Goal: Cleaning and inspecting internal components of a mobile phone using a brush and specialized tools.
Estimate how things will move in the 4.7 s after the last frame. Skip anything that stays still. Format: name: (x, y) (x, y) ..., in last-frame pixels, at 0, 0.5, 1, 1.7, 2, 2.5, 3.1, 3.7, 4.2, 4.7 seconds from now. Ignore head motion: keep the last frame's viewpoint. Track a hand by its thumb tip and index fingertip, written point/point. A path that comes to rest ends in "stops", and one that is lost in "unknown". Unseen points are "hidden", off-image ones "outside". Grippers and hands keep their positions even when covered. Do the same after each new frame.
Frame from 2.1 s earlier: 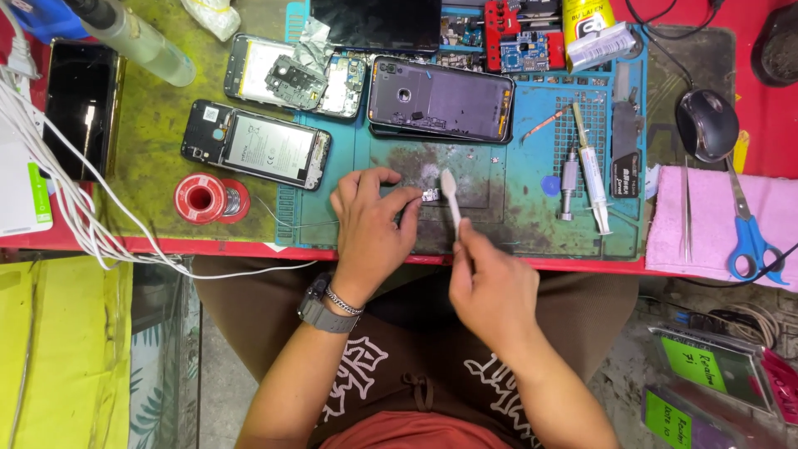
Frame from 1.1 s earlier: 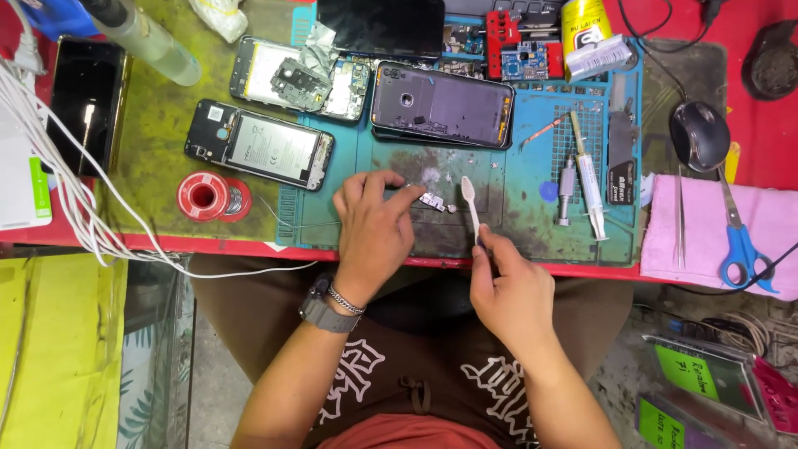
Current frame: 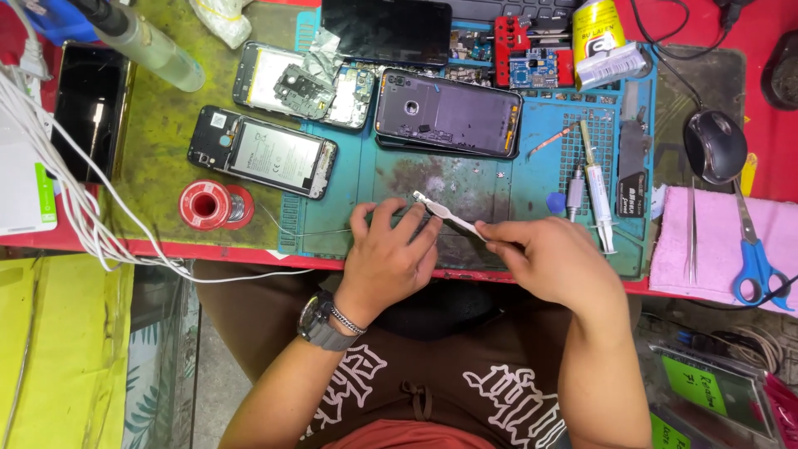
white and purple toothbrush: (471, 228) (469, 226) (482, 256) (465, 239) (472, 236) (468, 236) (455, 246) (459, 254) (449, 237) (501, 221)
left hand: (428, 238)/(440, 223) (424, 237)/(436, 223) (426, 241)/(435, 222) (427, 237)/(441, 222) (428, 237)/(440, 221) (431, 235)/(437, 213) (431, 238)/(436, 215) (430, 232)/(434, 211) (426, 233)/(429, 221) (432, 221)/(434, 210)
right hand: (497, 245)/(481, 238) (493, 246)/(478, 237) (491, 282)/(490, 259) (470, 262)/(467, 246) (471, 268)/(469, 250) (468, 269)/(467, 251) (461, 275)/(458, 255) (464, 284)/(463, 264) (453, 263)/(453, 247) (507, 234)/(508, 221)

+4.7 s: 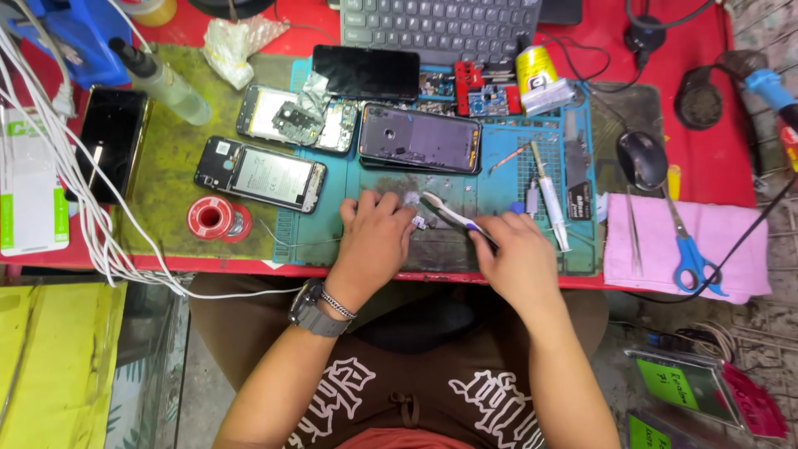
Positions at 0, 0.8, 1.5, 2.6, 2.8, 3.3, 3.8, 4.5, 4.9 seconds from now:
small green circuit board: (418, 221) (463, 297) (495, 357) (493, 368) (493, 356) (469, 322) (399, 308) (480, 240) (463, 227)
opened black phone with white-labelled battery: (261, 175) (261, 175) (261, 175) (261, 175) (261, 175) (261, 175) (261, 175) (263, 176) (286, 189)
left hand: (409, 227)/(411, 218) (461, 311)/(457, 283) (481, 360)/(472, 329) (482, 374)/(471, 355) (484, 365)/(477, 345) (463, 336)/(462, 318) (386, 312)/(382, 306) (269, 187)/(288, 170) (279, 220)/(295, 169)
right hand: (474, 235)/(475, 224) (491, 304)/(490, 293) (517, 365)/(518, 347) (513, 380)/(516, 362) (519, 367)/(513, 348) (490, 325)/(490, 315) (412, 313)/(413, 307) (467, 239)/(469, 237) (471, 232)/(470, 231)

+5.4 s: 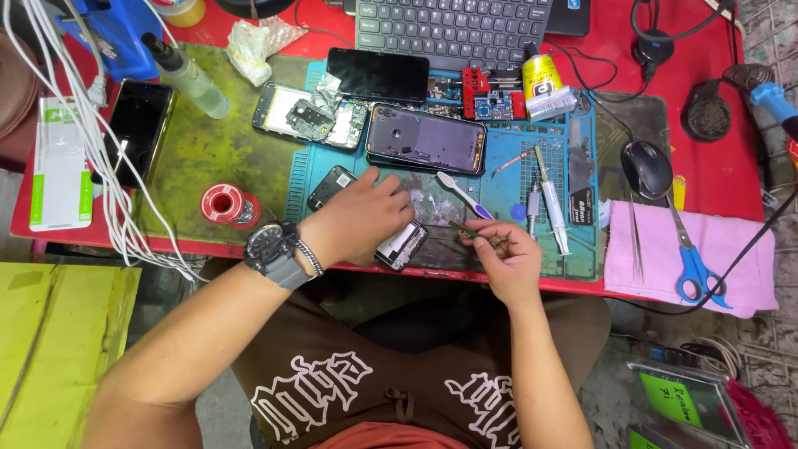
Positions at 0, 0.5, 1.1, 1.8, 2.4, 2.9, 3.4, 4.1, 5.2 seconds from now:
small green circuit board: (474, 233) (457, 241) (431, 243) (424, 237) stops
left hand: (364, 247)/(399, 214) (381, 256)/(402, 213) (407, 262)/(409, 225) (407, 263)/(407, 240) (409, 266)/(410, 243) (409, 264)/(409, 243) (409, 262)/(410, 243) (413, 262)/(413, 253) (420, 262)/(416, 247)
right hand: (478, 240)/(482, 236) (470, 238)/(473, 217) (433, 257)/(426, 254) (423, 258)/(411, 252) (422, 259)/(410, 257) (423, 258)/(411, 255) (428, 254)/(416, 245) (436, 249)/(423, 236) (430, 246)/(427, 234)

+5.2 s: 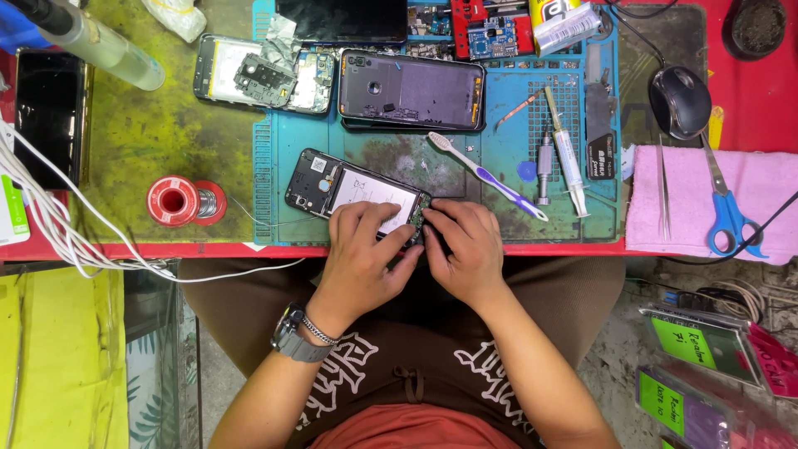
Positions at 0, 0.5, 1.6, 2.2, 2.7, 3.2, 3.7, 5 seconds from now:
right hand: (428, 225)/(423, 211) (429, 225)/(425, 215) (424, 237)/(417, 230) (422, 238)/(413, 229) (427, 235)/(418, 218) (425, 231)/(424, 206) (431, 230)/(431, 212) (432, 230)/(441, 211)

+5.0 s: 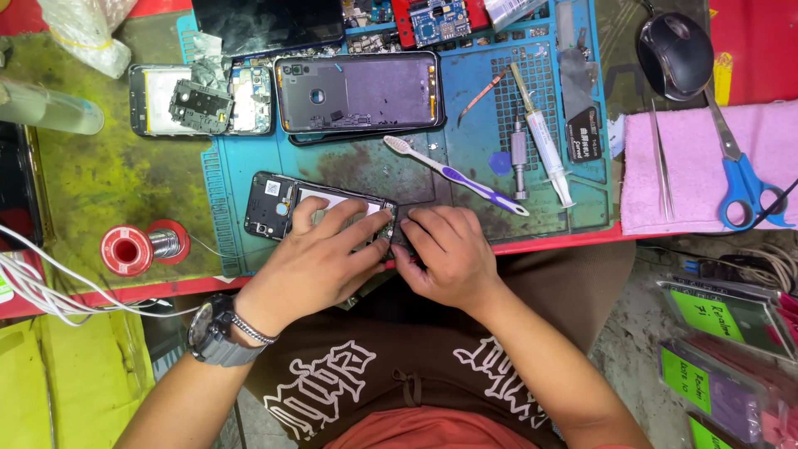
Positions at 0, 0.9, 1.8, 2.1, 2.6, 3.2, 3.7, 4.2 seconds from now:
left hand: (385, 260)/(379, 247) (384, 261)/(378, 246) (367, 250)/(383, 243) (373, 256)/(390, 238) (359, 278)/(370, 239) (360, 275)/(372, 239) (360, 269)/(377, 240) (358, 268)/(380, 239)

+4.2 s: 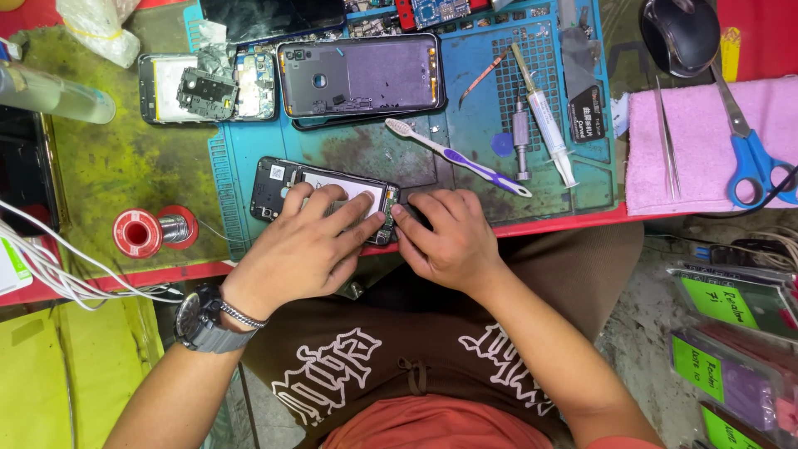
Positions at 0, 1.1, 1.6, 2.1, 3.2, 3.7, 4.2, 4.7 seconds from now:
left hand: (359, 247)/(380, 218) (357, 265)/(374, 225) (356, 268)/(375, 223) (341, 257)/(373, 218) (378, 227)/(379, 220) (382, 219)/(383, 215) (357, 240)/(375, 222) (380, 225)/(380, 221)

